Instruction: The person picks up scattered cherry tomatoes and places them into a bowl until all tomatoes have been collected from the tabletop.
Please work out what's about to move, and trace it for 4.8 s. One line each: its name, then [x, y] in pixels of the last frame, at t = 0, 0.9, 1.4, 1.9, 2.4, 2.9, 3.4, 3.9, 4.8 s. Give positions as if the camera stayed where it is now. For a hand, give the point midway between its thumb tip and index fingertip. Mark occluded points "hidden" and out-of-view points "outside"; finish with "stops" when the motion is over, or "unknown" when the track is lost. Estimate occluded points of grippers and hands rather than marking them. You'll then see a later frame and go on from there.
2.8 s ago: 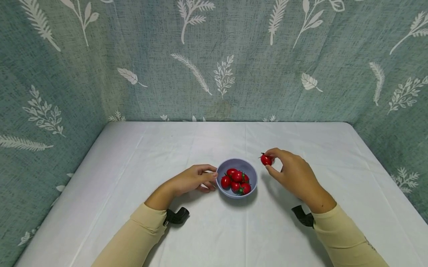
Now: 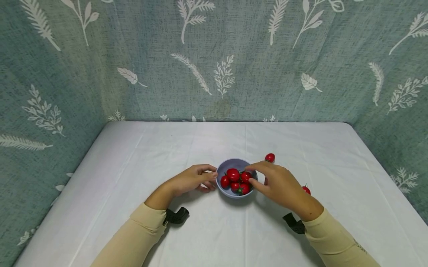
red cherry tomato: [270, 158] [270, 158] [270, 158] [270, 158] [270, 158] [270, 158] [271, 159] [271, 167] [269, 171]
right hand: [242, 176] [256, 163] [261, 160] [266, 159] [265, 159] [265, 160] [265, 161] [264, 167] [262, 172]

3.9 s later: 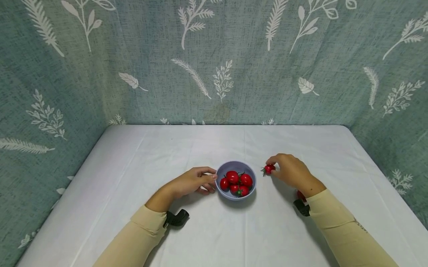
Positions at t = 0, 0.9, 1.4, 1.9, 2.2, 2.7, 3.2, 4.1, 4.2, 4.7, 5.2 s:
red cherry tomato: [270, 169] [268, 173] [265, 171] [264, 170] [262, 168] [258, 166] [249, 173] [234, 185] [233, 186] [233, 188] [232, 191]
right hand: [263, 169] [261, 174] [259, 172] [257, 171] [255, 170] [252, 169] [242, 175] [227, 187] [226, 188] stops

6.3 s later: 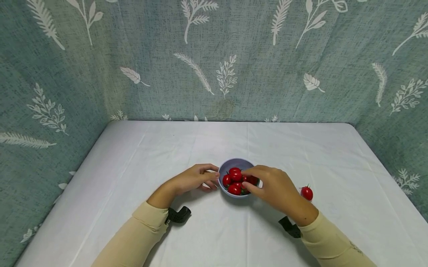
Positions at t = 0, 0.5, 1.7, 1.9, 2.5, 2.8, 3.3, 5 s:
red cherry tomato: [306, 194] [306, 194] [306, 194] [306, 194] [306, 194] [306, 194] [308, 194] [283, 180]
right hand: [237, 179] [250, 178] [284, 187] [289, 187] [295, 189] [297, 191] [297, 193] [274, 180]

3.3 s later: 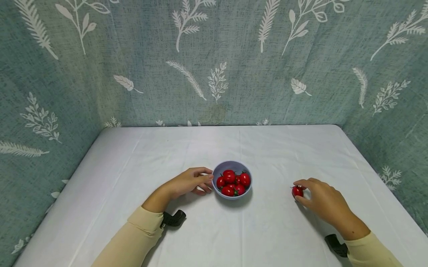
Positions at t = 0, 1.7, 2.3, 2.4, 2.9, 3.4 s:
red cherry tomato: [298, 192] [273, 180] [254, 177] [251, 178] [240, 179] [234, 181]
right hand: [288, 192] [265, 181] [246, 178] [244, 179] [234, 179] [227, 182]

